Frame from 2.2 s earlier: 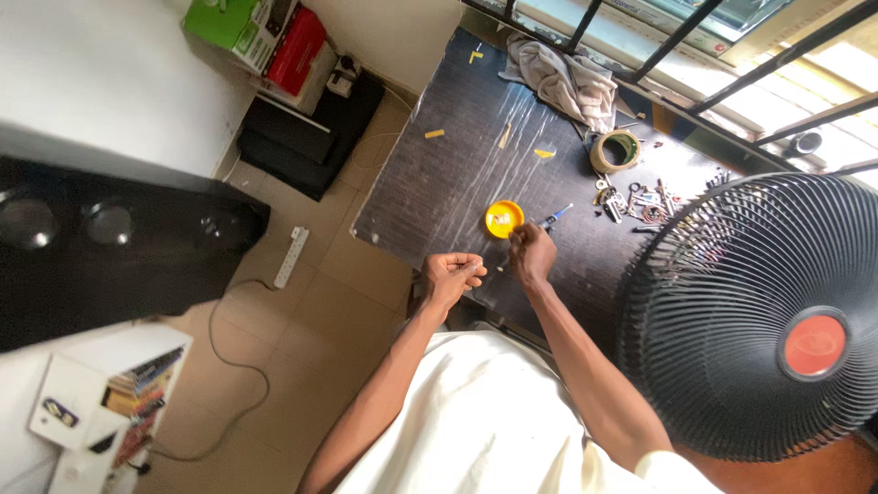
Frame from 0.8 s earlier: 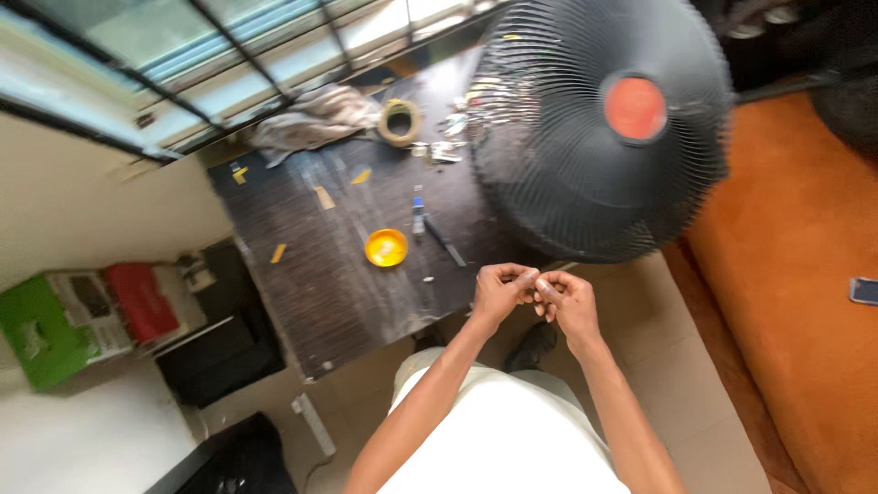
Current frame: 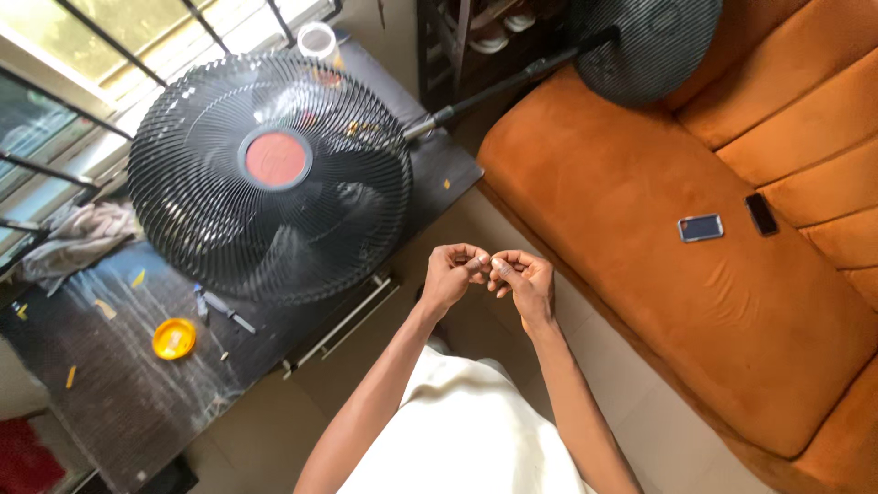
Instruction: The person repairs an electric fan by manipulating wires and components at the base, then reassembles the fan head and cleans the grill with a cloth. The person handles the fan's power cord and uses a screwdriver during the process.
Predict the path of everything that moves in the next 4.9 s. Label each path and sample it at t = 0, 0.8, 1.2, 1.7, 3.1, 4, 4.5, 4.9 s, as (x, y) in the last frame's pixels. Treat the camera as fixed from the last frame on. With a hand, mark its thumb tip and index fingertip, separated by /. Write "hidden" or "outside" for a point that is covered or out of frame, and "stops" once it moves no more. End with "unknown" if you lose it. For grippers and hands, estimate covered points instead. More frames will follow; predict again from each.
small metal screw: (490, 262) (496, 97) (447, 72) (433, 94) (423, 98) hidden hidden hidden
left hand: (486, 255)/(488, 261) (483, 106)/(490, 108) (470, 106)/(466, 105) (426, 123)/(440, 114) (415, 131)/(433, 120) (415, 129)/(431, 122) stops
right hand: (497, 261)/(492, 262) (505, 79)/(501, 92) (450, 69)/(450, 74) (430, 89)/(435, 93) (420, 90)/(419, 94) (423, 99)/(422, 106) stops

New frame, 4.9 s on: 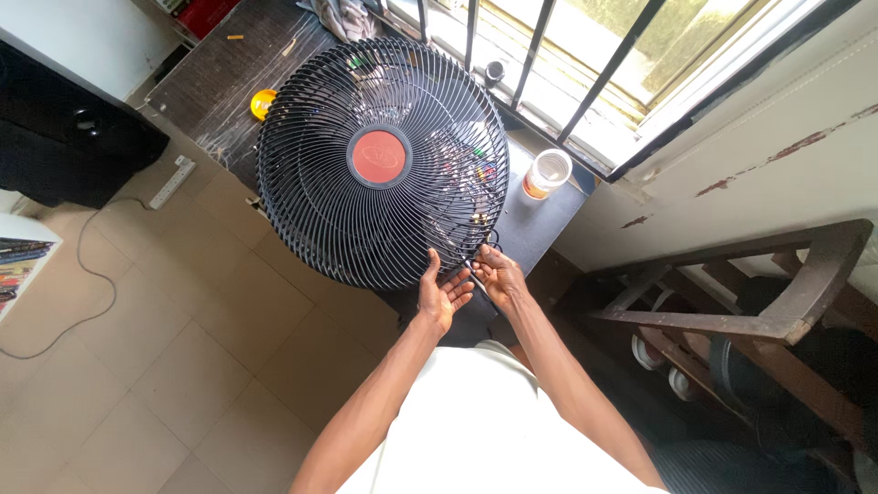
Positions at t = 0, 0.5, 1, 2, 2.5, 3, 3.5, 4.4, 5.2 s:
small metal screw: hidden hidden hidden hidden hidden hidden hidden (479, 276) (487, 249)
left hand: (428, 252)/(453, 261) (428, 253)/(459, 268) (428, 254)/(457, 266) (429, 254)/(460, 267) (450, 290)/(455, 285) (422, 348)/(425, 339) (385, 336)/(393, 330) (476, 273)/(481, 286) (467, 252)/(477, 269)
right hand: (484, 248)/(480, 249) (483, 248)/(480, 248) (483, 247)/(480, 248) (495, 254)/(481, 250) (495, 260)/(484, 257) (474, 319)/(480, 314) (471, 283)/(475, 287) (483, 276)/(480, 279) (491, 247)/(488, 250)

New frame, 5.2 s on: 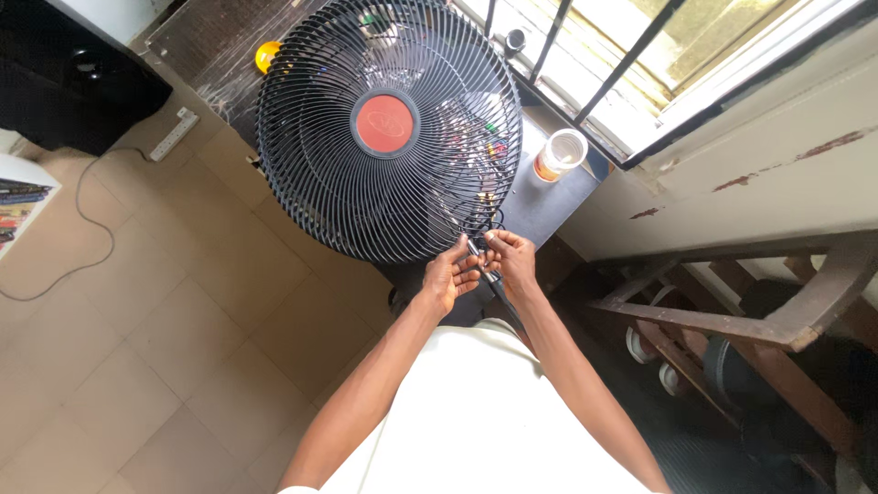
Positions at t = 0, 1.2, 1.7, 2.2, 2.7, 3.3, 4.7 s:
black-handled screwdriver: hidden hidden hidden hidden (206, 111) (263, 107) (411, 187)
small metal screw: (483, 236) hidden hidden hidden (312, 153) hidden (388, 185)
left hand: (462, 237)/(470, 256) (446, 225)/(460, 247) (445, 226)/(459, 247) (454, 236)/(469, 249) (306, 143)/(317, 138) (272, 143)/(266, 139) (383, 182)/(391, 177)
right hand: (487, 235)/(484, 238) (482, 223)/(484, 223) (483, 224)/(483, 224) (502, 208)/(500, 211) (317, 149)/(318, 152) (180, 108)/(180, 109) (444, 202)/(442, 202)

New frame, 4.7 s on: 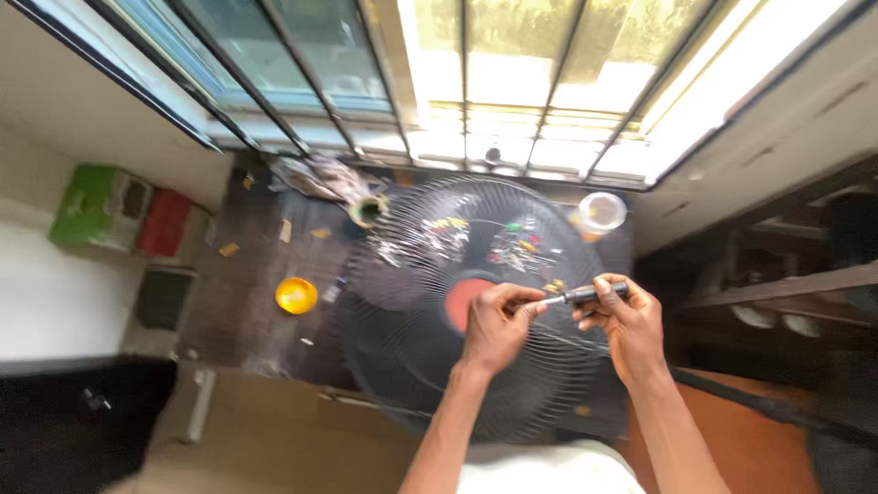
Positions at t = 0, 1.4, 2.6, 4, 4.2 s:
black-handled screwdriver: (587, 294) (632, 270) (633, 260) (638, 276) (637, 276)
left hand: (537, 305)/(539, 294) (545, 301)/(565, 300) (540, 306)/(566, 292) stops
right hand: (602, 282)/(592, 283) (608, 278)/(605, 269) (609, 269)/(605, 264) (610, 283)/(613, 271) (608, 283)/(614, 266)

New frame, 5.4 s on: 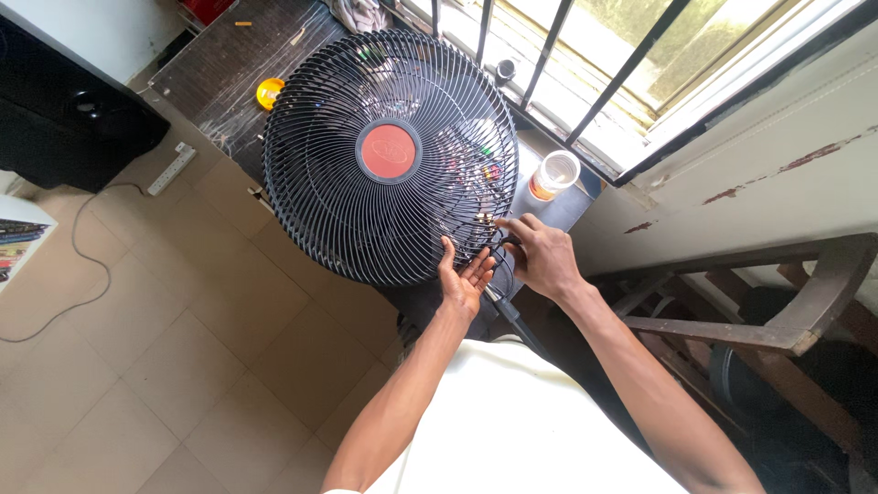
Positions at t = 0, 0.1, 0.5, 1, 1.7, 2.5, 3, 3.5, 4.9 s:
black-handled screwdriver: (509, 240) (508, 240) (506, 245) (501, 244) (493, 250) hidden hidden hidden hidden
right hand: (509, 246)/(499, 223) (515, 249)/(496, 226) (506, 255)/(503, 232) (505, 253)/(493, 230) (484, 248)/(484, 213) (485, 252)/(483, 207) (476, 246)/(481, 217) (481, 249)/(476, 208) (489, 257)/(474, 206)

